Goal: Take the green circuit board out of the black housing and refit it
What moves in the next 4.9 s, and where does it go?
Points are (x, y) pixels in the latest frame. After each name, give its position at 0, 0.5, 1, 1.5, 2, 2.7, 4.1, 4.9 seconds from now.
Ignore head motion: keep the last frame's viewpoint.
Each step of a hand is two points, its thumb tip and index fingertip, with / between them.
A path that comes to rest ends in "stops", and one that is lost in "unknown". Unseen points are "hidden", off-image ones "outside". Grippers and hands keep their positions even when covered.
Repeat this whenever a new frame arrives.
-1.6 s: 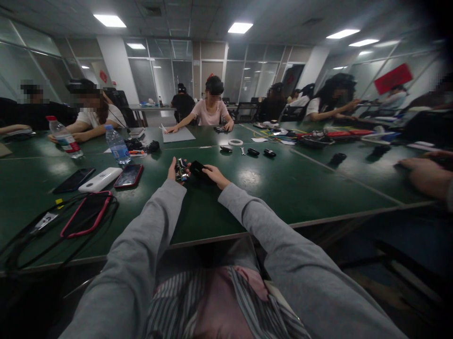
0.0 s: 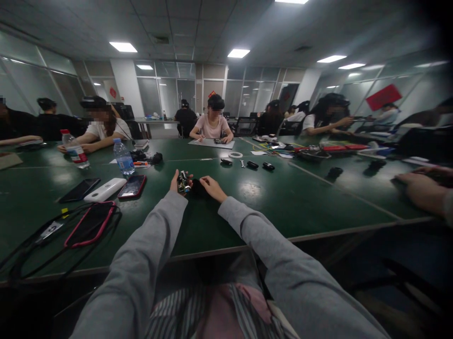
green circuit board: (184, 182) (184, 183) (185, 173) (197, 173) (202, 172) (217, 176) (299, 174) (193, 182)
black plastic housing: (199, 188) (200, 188) (200, 188) (200, 188) (200, 188) (214, 182) (296, 176) (191, 188)
right hand: (201, 180)/(201, 179) (216, 169)/(226, 155) (188, 190)/(180, 176) (197, 183)/(202, 166) (200, 179)/(206, 167) (218, 182)/(221, 168) (295, 177)/(303, 172) (192, 187)/(197, 177)

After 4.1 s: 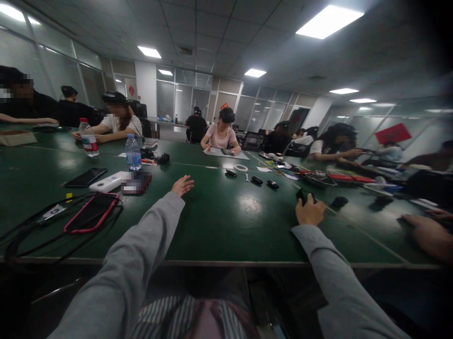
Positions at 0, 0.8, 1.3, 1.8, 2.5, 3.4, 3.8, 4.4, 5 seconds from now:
green circuit board: (305, 196) (199, 187) (196, 189) (195, 191) (194, 193) (186, 185) (185, 182) (187, 181) (197, 177)
black plastic housing: (302, 197) (196, 193) (195, 191) (202, 189) (200, 187) (209, 186) (202, 192) (203, 196) (202, 196)
left hand: (187, 175)/(190, 176) (196, 178)/(194, 176) (197, 177)/(198, 174) (196, 177)/(206, 183) (189, 176)/(202, 181) (179, 174)/(191, 175) (177, 171)/(189, 172) (180, 169)/(194, 170) (188, 165)/(197, 164)
right hand: (300, 198)/(309, 194) (198, 192)/(203, 183) (204, 186)/(201, 187) (201, 190)/(206, 184) (199, 191)/(203, 181) (212, 183)/(210, 184) (206, 188)/(206, 189) (210, 186)/(208, 187) (198, 189)/(201, 170)

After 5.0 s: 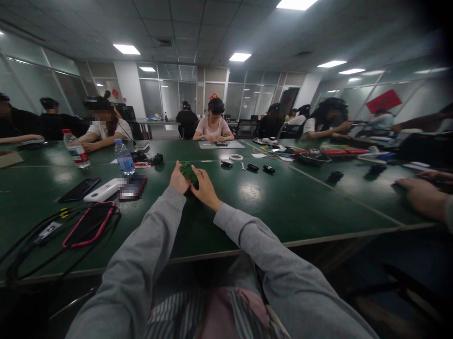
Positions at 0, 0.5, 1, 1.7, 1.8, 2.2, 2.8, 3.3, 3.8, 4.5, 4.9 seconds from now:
green circuit board: (189, 173) (204, 171) (221, 168) (194, 184) (197, 184) (255, 174) (299, 180) (298, 184) (285, 175) (195, 183) (193, 183)
black plastic housing: (196, 191) (194, 191) (194, 191) (194, 191) (194, 192) (251, 181) (293, 186) (293, 187) (281, 178) (194, 185) (193, 185)
left hand: (178, 162)/(187, 160) (181, 161)/(189, 159) (162, 172)/(167, 171) (164, 171)/(171, 171) (164, 171)/(170, 171) (164, 171)/(170, 171) (165, 171)/(171, 172) (165, 171)/(171, 172) (172, 172)/(177, 173) (192, 175)/(189, 175) (191, 175)/(188, 173)
right hand: (192, 185)/(192, 166) (202, 174)/(206, 166) (217, 168)/(220, 166) (196, 189)/(195, 175) (200, 190)/(198, 176) (256, 180)/(259, 170) (297, 182)/(304, 174) (294, 182)/(300, 178) (280, 179)/(290, 171) (194, 192)/(200, 176) (197, 190)/(198, 182)

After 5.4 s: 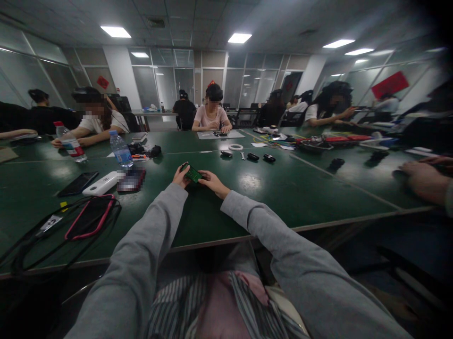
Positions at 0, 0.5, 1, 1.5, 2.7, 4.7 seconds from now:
left hand: (191, 166)/(187, 163) (190, 166)/(186, 165) (192, 168)/(187, 166) (192, 168)/(188, 167) (193, 171)/(192, 167) (182, 164)/(196, 169)
right hand: (198, 181)/(198, 172) (203, 174)/(203, 170) (204, 173)/(203, 170) (204, 174)/(205, 169) (208, 170)/(210, 169) (190, 179)/(194, 167)

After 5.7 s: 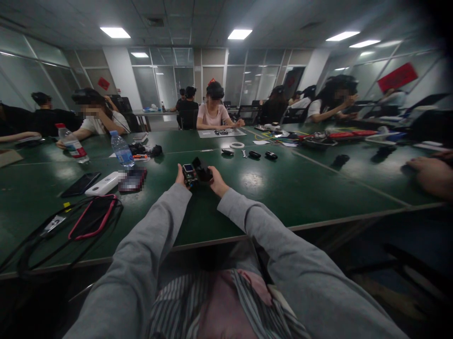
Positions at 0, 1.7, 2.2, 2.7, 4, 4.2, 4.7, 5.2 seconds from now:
black plastic housing: (202, 172) (205, 170) (201, 174) (200, 176) (200, 184) stops
right hand: (208, 167)/(204, 166) (206, 164)/(204, 168) (203, 171)/(200, 171) (203, 174)/(200, 172) (196, 171)/(196, 161) stops

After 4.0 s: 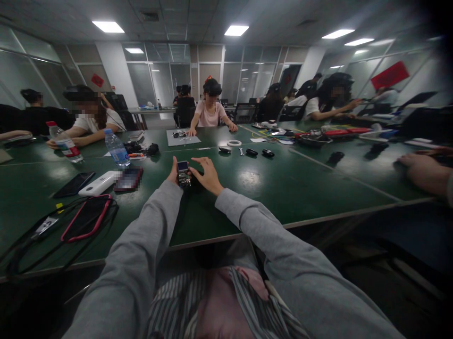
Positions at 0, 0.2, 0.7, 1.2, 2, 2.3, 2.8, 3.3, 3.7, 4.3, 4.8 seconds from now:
green circuit board: (184, 173) (186, 176) (186, 176) (188, 174) (191, 170) (191, 170) (191, 168) (191, 168) (191, 168) (191, 168) (186, 167)
left hand: (173, 156)/(188, 163) (177, 157)/(191, 165) (180, 158)/(193, 166) (180, 159)/(194, 165) (186, 157)/(192, 159) (186, 156)/(190, 159) (187, 157)/(189, 158) (188, 157)/(189, 158) (188, 157)/(189, 157) (190, 158)/(190, 157) (175, 152)/(189, 154)

